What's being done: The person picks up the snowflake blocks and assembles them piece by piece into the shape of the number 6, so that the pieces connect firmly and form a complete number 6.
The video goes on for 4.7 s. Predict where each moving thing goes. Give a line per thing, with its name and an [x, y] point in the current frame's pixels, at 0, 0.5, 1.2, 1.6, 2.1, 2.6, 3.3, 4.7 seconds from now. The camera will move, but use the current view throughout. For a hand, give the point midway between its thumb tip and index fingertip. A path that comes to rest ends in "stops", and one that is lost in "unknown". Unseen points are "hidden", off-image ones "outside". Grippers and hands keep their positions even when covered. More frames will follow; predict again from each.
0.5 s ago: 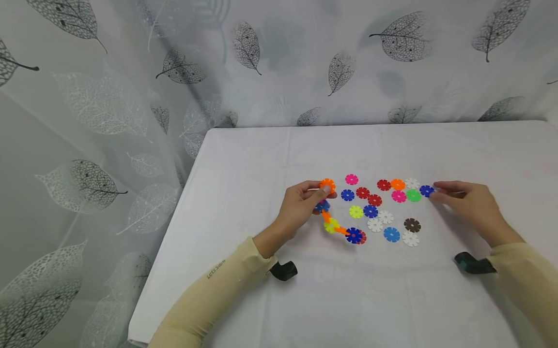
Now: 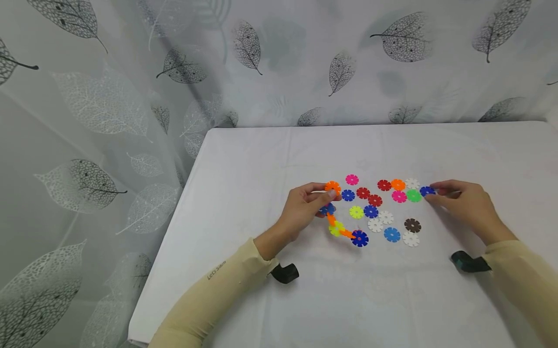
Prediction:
multicolored chain of snowflake blocks: [330, 215] [327, 216] [331, 221] [332, 223] [332, 224] [330, 226] [329, 230] [323, 216]
dark blue snowflake block: [427, 191] [417, 190] [367, 193] [358, 194] [354, 194] [352, 197] [350, 202] [329, 183]
left hand: [337, 191] [337, 189] [344, 193] [344, 194] [345, 195] [345, 200] [346, 204] [330, 187]
right hand: [433, 191] [422, 189] [375, 193] [366, 195] [364, 196] [361, 201] [361, 206] [408, 171]

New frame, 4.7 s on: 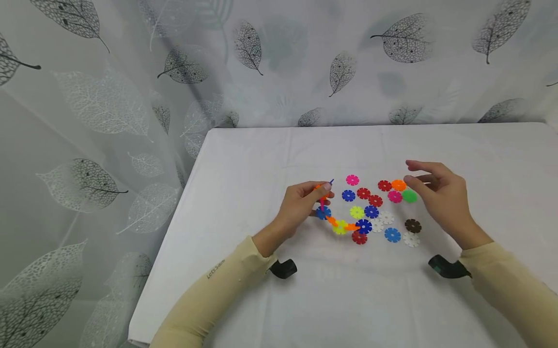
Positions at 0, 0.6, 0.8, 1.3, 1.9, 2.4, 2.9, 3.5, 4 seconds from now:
multicolored chain of snowflake blocks: [325, 215] [324, 211] [323, 212] [326, 215] [329, 219] [335, 228] stops
dark blue snowflake block: [331, 182] [326, 179] [328, 181] [330, 180] [333, 183] hidden hidden [351, 204] [352, 203]
white snowflake block: [386, 219] [386, 219] [386, 219] [386, 219] [383, 216] [368, 199] [363, 196] [361, 197] [359, 198]
left hand: [333, 186] [329, 182] [331, 185] [332, 186] [338, 188] [347, 198] [350, 203] [352, 207] [354, 207]
right hand: [408, 170] [410, 183] [402, 194] [388, 216] [386, 215] [373, 196] [371, 192] [367, 195] [365, 199]

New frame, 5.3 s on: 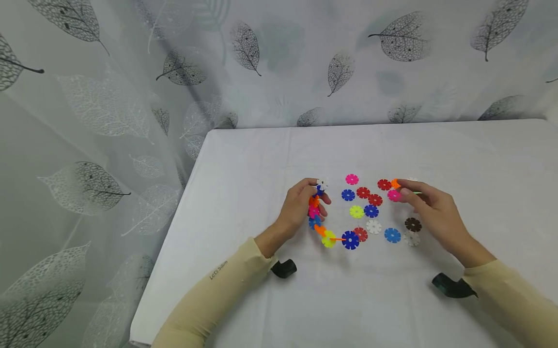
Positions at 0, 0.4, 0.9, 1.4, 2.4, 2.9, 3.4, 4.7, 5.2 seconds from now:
multicolored chain of snowflake blocks: [315, 221] [314, 221] [320, 221] [324, 223] [332, 230] [333, 231] [332, 234] [336, 237] [327, 232]
white snowflake block: [322, 185] [319, 184] [323, 182] [330, 180] [349, 189] [349, 192] [350, 194] [349, 197] [336, 196]
brown snowflake block: [413, 224] [413, 224] [412, 225] [412, 224] [379, 200] [366, 194] [362, 195] [361, 198] [348, 196]
left hand: [321, 187] [321, 186] [325, 181] [332, 181] [347, 188] [348, 190] [350, 194] [352, 197] [342, 195]
right hand: [404, 187] [419, 199] [416, 223] [414, 226] [387, 204] [373, 198] [370, 201] [367, 200] [384, 186]

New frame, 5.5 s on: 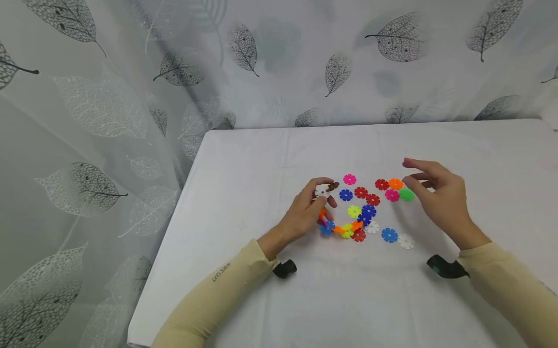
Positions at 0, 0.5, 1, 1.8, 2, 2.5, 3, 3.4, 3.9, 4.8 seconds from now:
white snowflake block: [322, 190] [317, 187] [315, 189] [319, 191] [319, 191] [321, 190] [330, 195] [333, 198] stops
brown snowflake block: [333, 186] [329, 182] [323, 187] [331, 189] [331, 187] [333, 185] [343, 192] [346, 195] [346, 197] [346, 200]
pink snowflake block: [392, 195] [392, 195] [392, 195] [393, 195] [392, 197] [392, 198] [370, 195] [361, 195] [359, 195] [356, 197]
left hand: [332, 189] [326, 186] [329, 189] [333, 194] [333, 192] [336, 191] [344, 197] [347, 200] [347, 203] [348, 208]
right hand: [406, 169] [409, 175] [404, 190] [398, 198] [398, 199] [396, 198] [375, 193] [368, 193] [366, 194] [362, 197]

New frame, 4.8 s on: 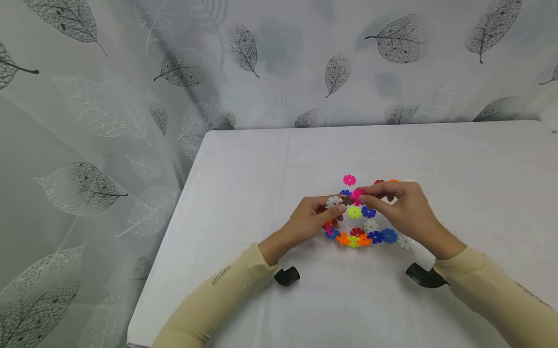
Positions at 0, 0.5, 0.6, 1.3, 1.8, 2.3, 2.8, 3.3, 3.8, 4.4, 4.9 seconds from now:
multicolored chain of snowflake blocks: [332, 234] [329, 239] [329, 238] [324, 240] [324, 237] [326, 232] [326, 231] [328, 232] [333, 239] [335, 247] [337, 248]
white snowflake block: [334, 202] [337, 203] [336, 203] [324, 205] [315, 202] [313, 200] [311, 199] hidden hidden hidden hidden
brown snowflake block: [347, 200] [349, 202] [348, 202] [334, 202] hidden hidden hidden hidden hidden hidden hidden
pink snowflake block: [357, 196] [359, 200] [359, 200] [346, 201] [334, 193] [333, 190] [330, 188] [330, 188] [332, 186] [341, 192] [343, 193]
dark blue snowflake block: [368, 212] [368, 212] [368, 212] [368, 212] [368, 212] [368, 212] [368, 212] [368, 210] [369, 205] [357, 192] [356, 193]
left hand: [349, 208] [350, 206] [350, 206] [347, 205] [336, 195] [335, 193] [333, 192] [333, 191] [335, 190] [342, 195] [346, 196]
right hand: [362, 197] [365, 198] [366, 199] [365, 192] [392, 170] [379, 196] [373, 211] [370, 214] [373, 204] [366, 192] [365, 197]

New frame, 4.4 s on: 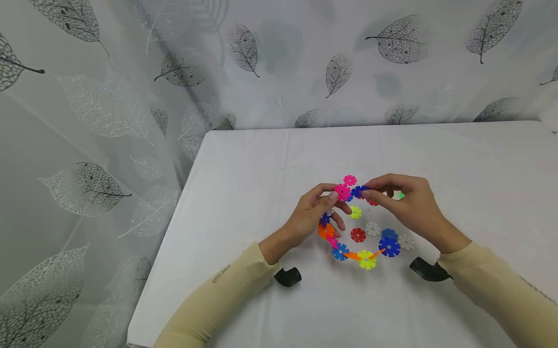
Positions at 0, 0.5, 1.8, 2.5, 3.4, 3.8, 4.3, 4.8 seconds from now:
pink snowflake block: [343, 191] [344, 193] [349, 196] [337, 200] [330, 199] stops
dark blue snowflake block: [359, 191] [358, 192] [362, 198] [347, 200] [340, 199] [337, 197] [339, 201] [341, 201]
green snowflake block: [399, 194] [399, 194] [399, 194] [399, 194] [399, 194] [407, 196] [401, 199] [371, 202]
left hand: [344, 194] [348, 195] [355, 197] [343, 200] [340, 195] [336, 193] [339, 195] [345, 201]
right hand: [367, 192] [367, 197] [371, 204] [390, 178] [417, 180] [411, 197] [404, 199] [376, 201]

